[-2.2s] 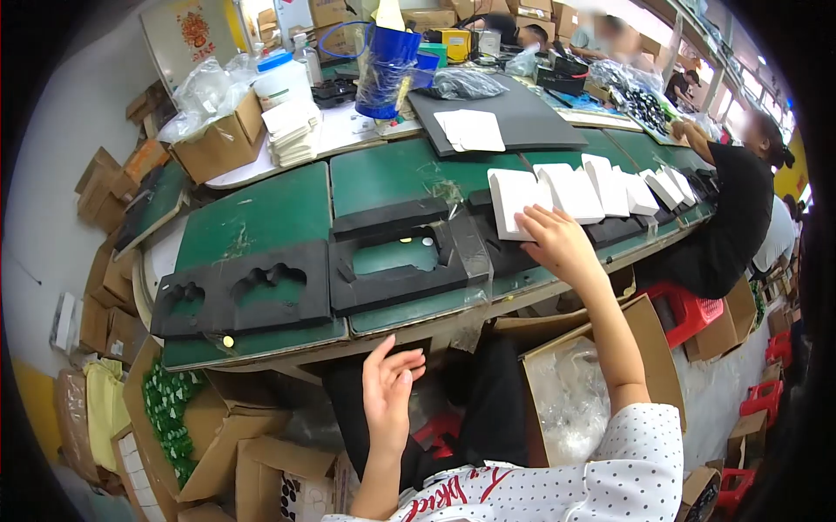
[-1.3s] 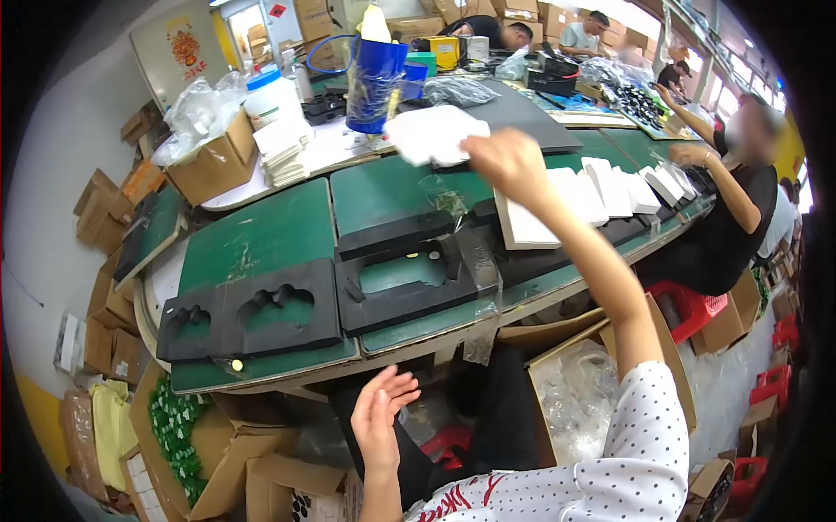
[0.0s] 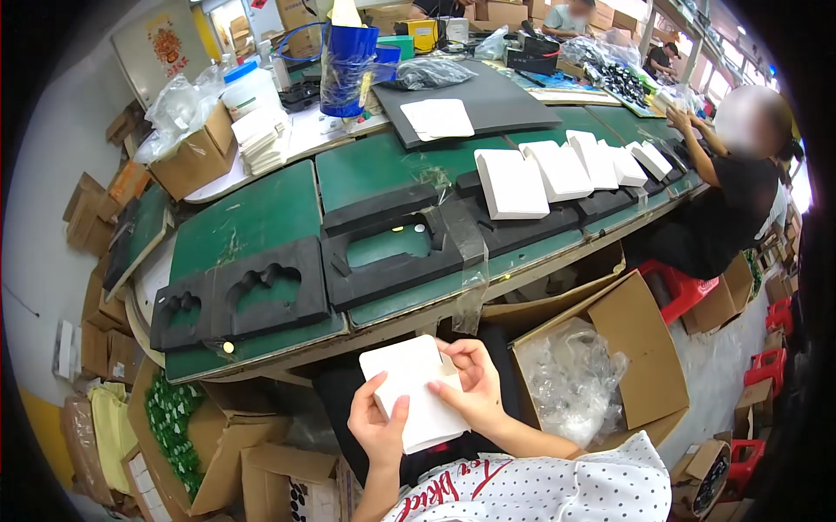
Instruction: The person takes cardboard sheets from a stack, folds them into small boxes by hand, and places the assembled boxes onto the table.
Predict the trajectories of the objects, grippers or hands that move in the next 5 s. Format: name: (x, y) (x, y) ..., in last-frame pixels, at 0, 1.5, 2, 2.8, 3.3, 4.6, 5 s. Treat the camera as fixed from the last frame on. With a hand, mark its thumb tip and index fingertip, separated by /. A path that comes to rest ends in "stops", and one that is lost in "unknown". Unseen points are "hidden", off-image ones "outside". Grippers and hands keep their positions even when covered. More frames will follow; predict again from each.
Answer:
white cardboard box: (415, 391) (416, 426) (403, 420) (398, 432) (425, 380) (486, 195) (486, 195)
white cardboard box: hidden hidden hidden hidden (365, 163) (400, 127) (408, 127)
left hand: (405, 398)/(383, 375) (391, 404)/(387, 398) (388, 406)/(376, 392) (378, 408)/(364, 398) (410, 409)/(386, 358) (356, 386)/(360, 373) (332, 387)/(341, 379)
right hand: (433, 384)/(445, 355) (426, 397)/(428, 391) (408, 409)/(408, 381) (407, 420)/(387, 395) (406, 375)/(377, 345) (419, 152)/(413, 126) (426, 123)/(431, 122)

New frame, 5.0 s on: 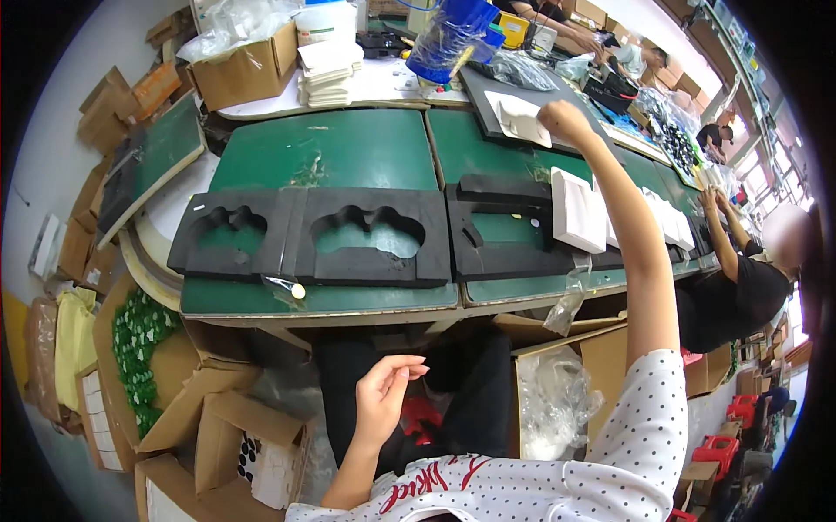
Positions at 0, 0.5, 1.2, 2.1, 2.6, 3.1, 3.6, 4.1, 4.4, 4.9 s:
white cardboard box: (521, 119) (426, 416) (450, 472) (474, 402) (464, 402) (445, 411) (450, 410) (445, 368) (538, 231) (553, 203)
left hand: (407, 368)/(419, 361) (416, 432)/(413, 406) (440, 471)/(431, 458) (442, 381)/(429, 355) (462, 392)/(444, 364) (428, 379)/(421, 362) (442, 397)/(430, 392) (435, 380)/(430, 332) (441, 360)/(422, 296) (359, 353)/(365, 333)
right hand: (541, 123)/(545, 123) (474, 460)/(466, 453) (462, 457)/(479, 439) (501, 385)/(507, 370) (479, 385)/(500, 365) (456, 393)/(469, 364) (462, 395)/(474, 380) (470, 361)/(488, 308) (553, 210)/(535, 180) (512, 107)/(507, 89)

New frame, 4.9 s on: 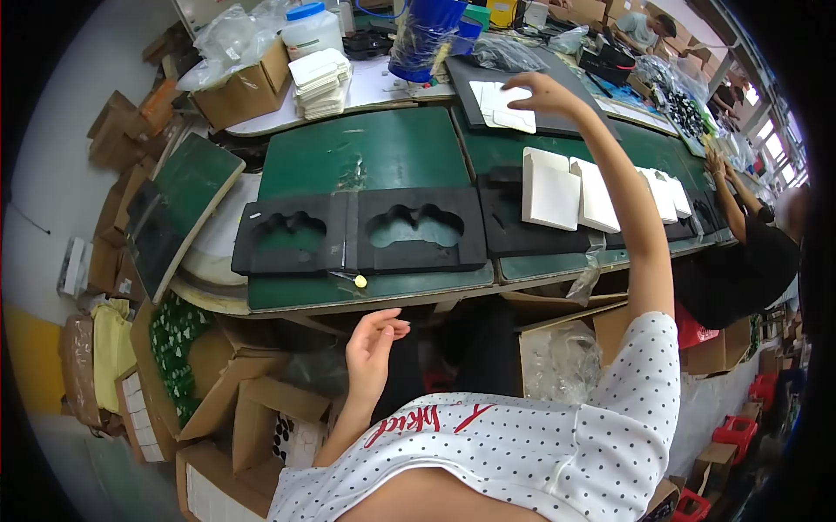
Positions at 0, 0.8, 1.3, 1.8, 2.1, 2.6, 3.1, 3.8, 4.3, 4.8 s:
white cardboard box: (503, 106) (496, 107) (420, 332) (429, 327) (419, 342) (402, 366) (395, 367) (380, 371) (372, 379) (371, 379)
left hand: (391, 328)/(395, 311) (400, 325)/(414, 320) (404, 335)/(367, 285) (414, 349)/(401, 306) (409, 350)/(389, 302) (387, 351)/(384, 332) (386, 340)/(379, 328) (393, 373)/(379, 354) (381, 368)/(370, 351) (380, 363)/(374, 346)
right hand: (510, 106)/(504, 89) (526, 103)/(523, 101) (448, 395)/(443, 384) (428, 343)/(448, 326) (436, 345)/(462, 301) (420, 348)/(434, 331) (418, 336)/(423, 328) (401, 360)/(413, 353) (402, 363)/(410, 356) (389, 381)/(403, 349)

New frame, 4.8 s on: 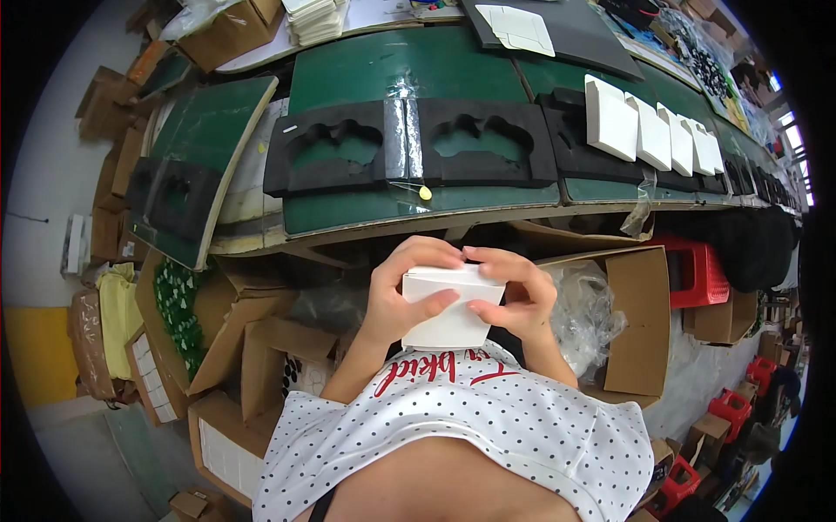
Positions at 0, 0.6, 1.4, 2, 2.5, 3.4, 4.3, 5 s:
white cardboard box: (449, 307) (444, 308) (506, 171) (556, 107) stops
white cardboard box: hidden hidden (503, 21) (503, 21) (495, 22) (425, 231) (408, 284) (399, 287)
left hand: (454, 287)/(448, 267) (455, 292)/(445, 279) (504, 268)/(487, 210) (406, 261)/(407, 234) (375, 261)/(381, 246) (413, 263)/(392, 214) (401, 267)/(391, 253) (402, 278)/(397, 262)
right hand: (464, 308)/(484, 269) (466, 302)/(480, 285) (523, 200)/(554, 159) (575, 57)/(580, 54) (521, 44)/(515, 34) (426, 244)/(453, 225) (417, 275)/(433, 252) (417, 266)/(431, 263)

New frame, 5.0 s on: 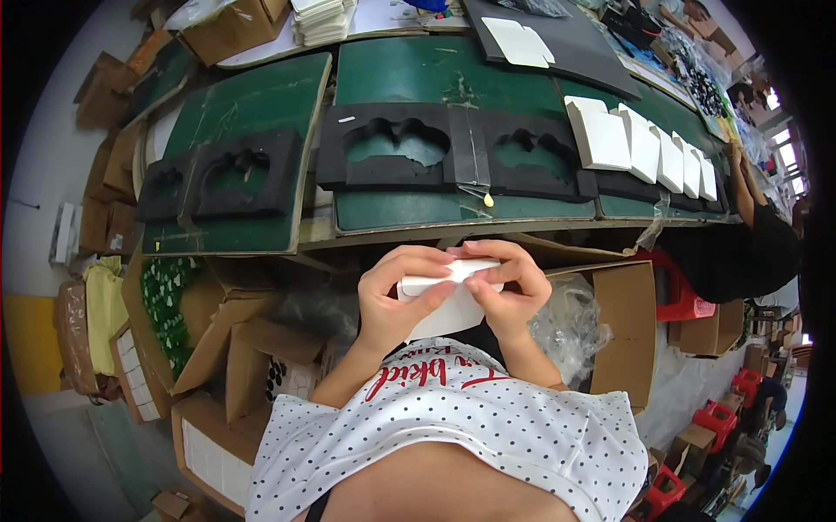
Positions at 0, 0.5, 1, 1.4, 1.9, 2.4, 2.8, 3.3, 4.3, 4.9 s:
white cardboard box: (447, 296) (437, 303) (440, 302) (436, 286) (523, 166) (555, 136) stops
white cardboard box: (517, 42) (517, 42) (517, 42) (517, 42) (517, 42) (517, 42) (504, 36) (388, 223) (413, 272) (398, 297)
left hand: (446, 287)/(445, 270) (429, 266)/(425, 253) (446, 304)/(429, 286) (438, 305)/(438, 249) (501, 286)/(443, 202) (416, 267)/(387, 219) (388, 262)/(380, 228) (376, 233)/(369, 201) (387, 263)/(401, 247) (389, 268)/(382, 256)
right hand: (466, 276)/(480, 272) (472, 272)/(468, 258) (455, 294)/(472, 281) (458, 287)/(468, 260) (538, 197)/(581, 164) (546, 100)/(554, 84) (504, 70)/(510, 57) (440, 339)/(412, 314) (446, 256)/(445, 245) (430, 268)/(433, 245)

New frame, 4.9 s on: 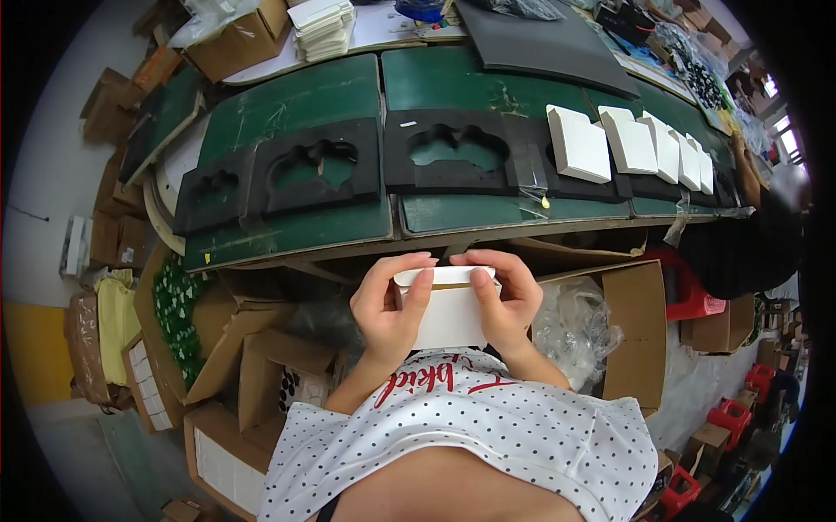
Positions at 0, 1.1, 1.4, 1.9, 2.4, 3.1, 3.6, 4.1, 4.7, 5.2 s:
white cardboard box: (444, 307) (491, 130) (531, 128) (519, 130) (528, 132) stops
stack of white cardboard sheets: (321, 18) (321, 18) (321, 18) (321, 18) (321, 18) (317, 10) outside (525, 2) (484, 42) (484, 42)
flat white cardboard sheet: hidden hidden hidden hidden hidden hidden hidden hidden (489, 30) (362, 219)
left hand: (428, 277)/(420, 265) (496, 178)/(468, 122) (580, 183)/(514, 136) (525, 147)/(488, 103) (353, 228)/(357, 202) (316, 261)/(327, 250) (319, 285)/(330, 273) (357, 296)/(369, 286) (359, 294)/(372, 286) (361, 258)/(349, 228)
right hand: (469, 276)/(471, 252) (566, 246)/(549, 250) (575, 254)/(562, 260) (525, 167)/(538, 142) (322, 38)/(305, 11) (290, 35)/(291, 31) outside (533, 37)/(524, 24) (495, 65)/(491, 47) (375, 353)/(354, 304)

